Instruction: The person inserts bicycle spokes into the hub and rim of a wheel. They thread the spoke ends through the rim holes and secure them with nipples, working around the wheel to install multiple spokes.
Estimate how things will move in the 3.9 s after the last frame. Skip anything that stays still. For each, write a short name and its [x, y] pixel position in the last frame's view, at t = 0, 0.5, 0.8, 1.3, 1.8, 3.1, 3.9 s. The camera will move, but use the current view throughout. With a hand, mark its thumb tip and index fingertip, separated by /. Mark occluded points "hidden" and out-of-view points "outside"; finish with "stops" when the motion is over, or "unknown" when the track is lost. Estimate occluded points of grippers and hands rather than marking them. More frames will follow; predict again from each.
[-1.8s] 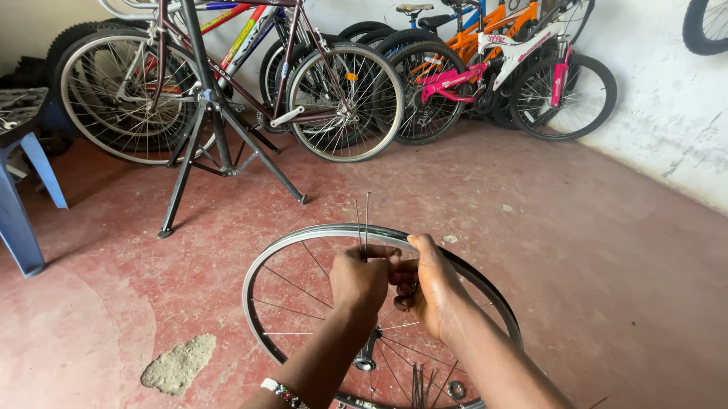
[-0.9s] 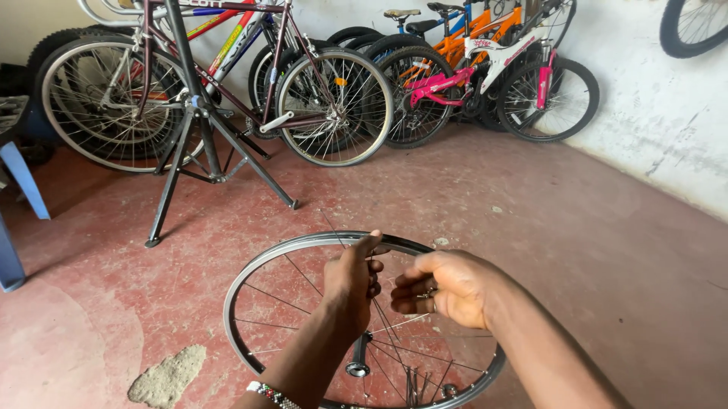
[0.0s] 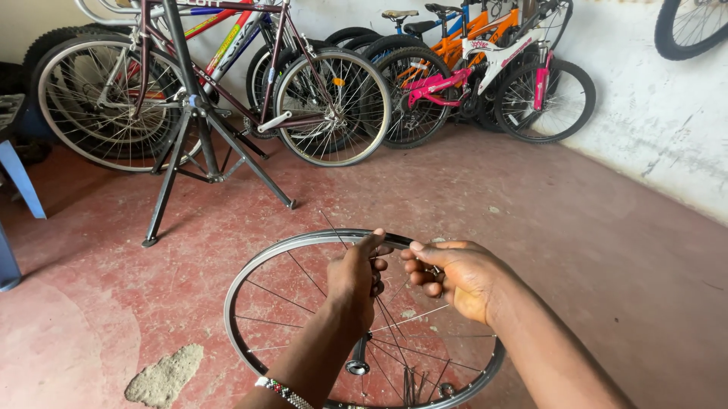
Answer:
few thin black spokes: [363, 279] [365, 278] [368, 280] [373, 286] [373, 286] [374, 270] [370, 270]
left hand: [381, 232]/[388, 250] [384, 233]/[390, 251] [386, 235]/[386, 252] [395, 242]/[401, 254] [394, 243]/[406, 256] [402, 254]/[401, 247] [401, 252]/[402, 248]
right hand: [414, 245]/[409, 253] [422, 240]/[421, 240] [422, 239]/[422, 235] [415, 232]/[423, 239] [409, 235]/[415, 243] stops

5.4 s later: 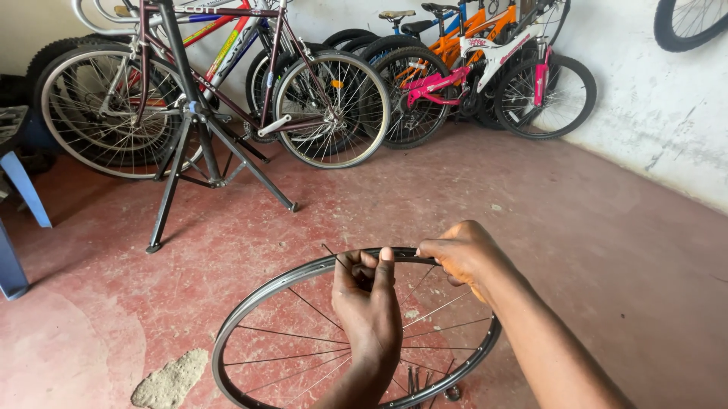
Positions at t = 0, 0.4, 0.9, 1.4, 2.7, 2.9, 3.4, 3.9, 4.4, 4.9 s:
bicycle wheel without tire: [357, 334] [356, 330] [367, 330] [375, 331] [400, 328] [403, 328] [406, 322] [400, 326] stops
few thin black spokes: [355, 276] [369, 273] [387, 293] [402, 294] [394, 287] [394, 287] [390, 282] stops
left hand: [386, 255]/[377, 265] [379, 243]/[402, 267] [385, 248]/[400, 256] [406, 249]/[420, 257] [406, 257]/[418, 258] [408, 257]/[418, 261] [403, 257]/[413, 255] [400, 256]/[407, 255] [400, 257]/[406, 257] [409, 262]/[402, 257]
right hand: [420, 250]/[429, 261] [422, 245]/[430, 255] [424, 248]/[433, 256] [435, 247]/[452, 249] [429, 256]/[428, 251] [426, 257]/[426, 249] [431, 262]/[418, 249] [420, 265]/[411, 250] [419, 265]/[410, 252] [413, 264]/[411, 252]

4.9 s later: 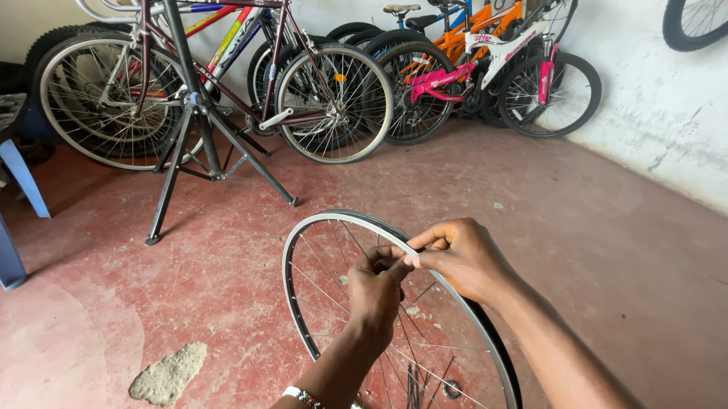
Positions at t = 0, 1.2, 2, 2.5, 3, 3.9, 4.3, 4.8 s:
bicycle wheel without tire: [399, 325] [395, 325] [375, 321] [365, 316] [360, 319] [368, 321] stops
few thin black spokes: [387, 284] [388, 290] [388, 302] [388, 297] [395, 299] [379, 285] [381, 285] [371, 280]
left hand: [411, 262]/[403, 256] [391, 256]/[393, 249] [362, 244]/[364, 239] [362, 249]/[360, 240] [374, 252]/[372, 244] [391, 255]/[391, 252] [387, 252]/[399, 255] [400, 256]/[390, 256]
right hand: [415, 263]/[413, 251] [410, 263]/[411, 250] [447, 370]/[463, 381] [454, 370]/[461, 387] [432, 348]/[435, 354] [457, 269]/[458, 267] stops

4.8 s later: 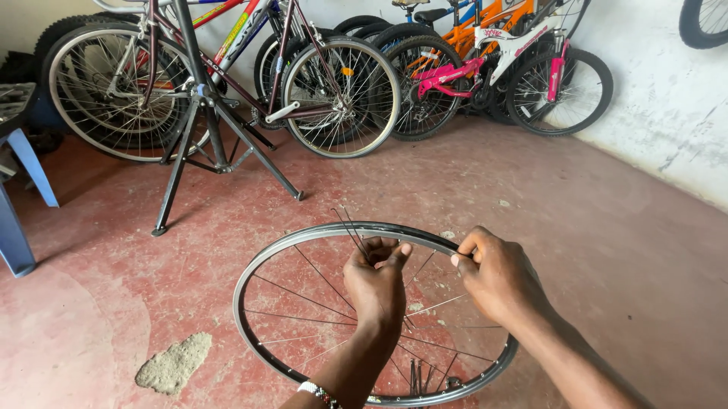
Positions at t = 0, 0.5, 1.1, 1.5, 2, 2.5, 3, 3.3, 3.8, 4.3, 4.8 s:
few thin black spokes: [378, 273] [371, 265] [379, 272] [372, 269] [365, 263] [374, 264] [371, 262] [370, 262] [376, 263] [372, 269] [368, 263]
left hand: [408, 249]/[398, 249] [405, 251]/[395, 241] [392, 240]/[391, 240] [393, 243]/[395, 241] [394, 245]/[391, 241] [401, 244]/[403, 247] [399, 248]/[398, 242] [401, 246]/[401, 246] [390, 246]/[401, 243] stops
right hand: [463, 264]/[466, 266] [463, 263]/[462, 264] [459, 266]/[461, 268] [452, 266]/[455, 264] [455, 266]/[463, 264] [452, 267]/[461, 263] [455, 266]/[465, 263] [452, 265]/[462, 263] stops

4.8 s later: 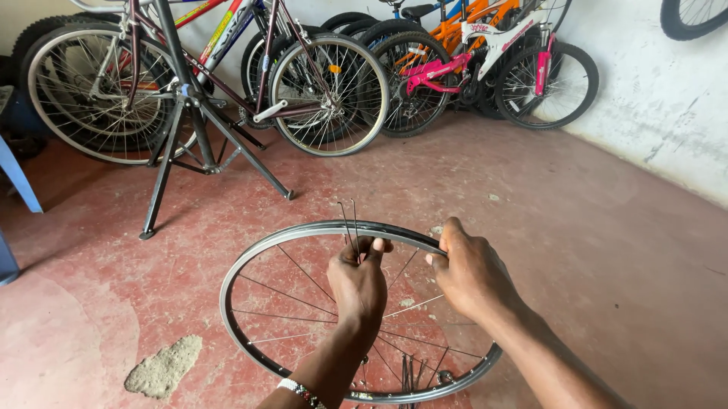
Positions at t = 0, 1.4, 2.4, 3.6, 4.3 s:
few thin black spokes: [357, 261] [367, 274] [363, 271] [352, 262] [367, 271]
left hand: [379, 242]/[392, 252] [378, 241]/[396, 247] [372, 241]/[373, 239] [385, 246]/[385, 250] [388, 245]/[406, 258]
right hand: [437, 259]/[448, 255] [436, 258]/[446, 252] [417, 258]/[427, 246] [424, 257]/[433, 249] [427, 256]/[439, 235]

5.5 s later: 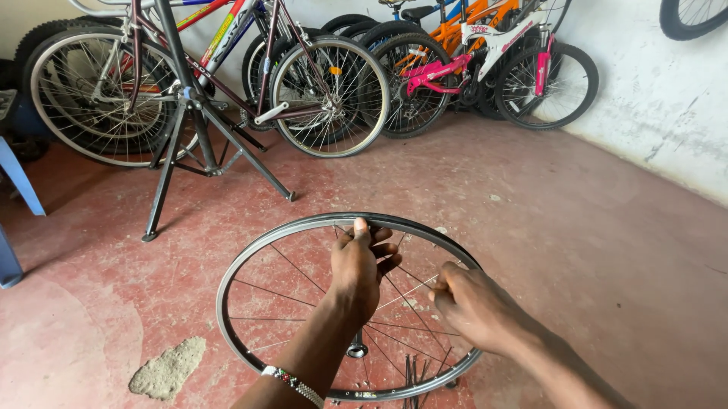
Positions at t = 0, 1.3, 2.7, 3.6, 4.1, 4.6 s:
bicycle wheel without tire: [353, 307] [380, 311] [434, 291] [363, 277] [356, 289] [347, 286]
few thin black spokes: [392, 286] hidden hidden [428, 298] stops
left hand: [356, 220]/[374, 226] [350, 313]/[358, 326] [418, 284]/[438, 283] [361, 246]/[374, 246] [362, 250]/[373, 255] [362, 252]/[378, 255]
right hand: [435, 296]/[443, 304] [436, 261]/[454, 267] [511, 220]/[493, 221] [440, 323]/[439, 328] [443, 331]/[434, 329] [446, 348]/[442, 338]

